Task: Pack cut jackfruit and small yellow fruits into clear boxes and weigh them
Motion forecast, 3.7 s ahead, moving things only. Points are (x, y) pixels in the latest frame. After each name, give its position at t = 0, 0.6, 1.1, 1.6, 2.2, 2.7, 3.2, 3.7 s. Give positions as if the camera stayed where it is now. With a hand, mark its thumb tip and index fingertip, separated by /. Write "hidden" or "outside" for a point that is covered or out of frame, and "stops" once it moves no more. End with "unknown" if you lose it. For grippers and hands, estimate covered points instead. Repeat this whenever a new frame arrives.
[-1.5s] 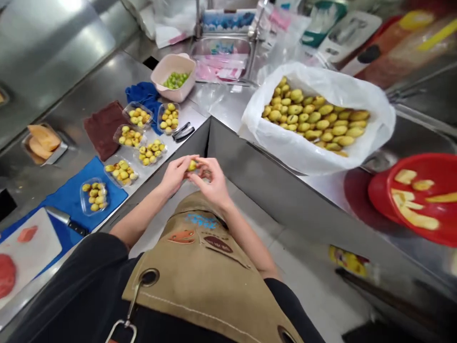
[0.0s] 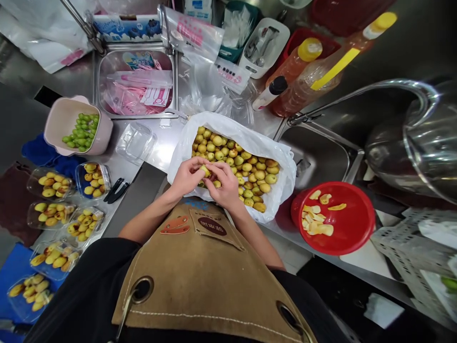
small yellow fruit: (205, 171) (215, 176) (224, 191) (236, 210) (227, 160) (227, 161) (218, 165) (218, 165)
left hand: (207, 171)/(209, 166) (215, 180)/(220, 170) unknown
right hand: (205, 177)/(203, 166) (212, 180)/(216, 167) unknown

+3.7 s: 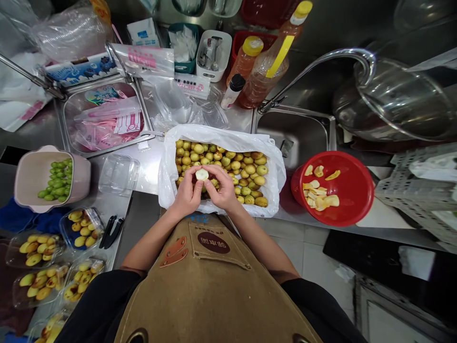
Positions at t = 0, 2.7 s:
small yellow fruit: (202, 175) (213, 214)
left hand: (201, 182)/(200, 168) (164, 187)/(162, 173)
right hand: (204, 180)/(198, 169) (214, 199)/(205, 206)

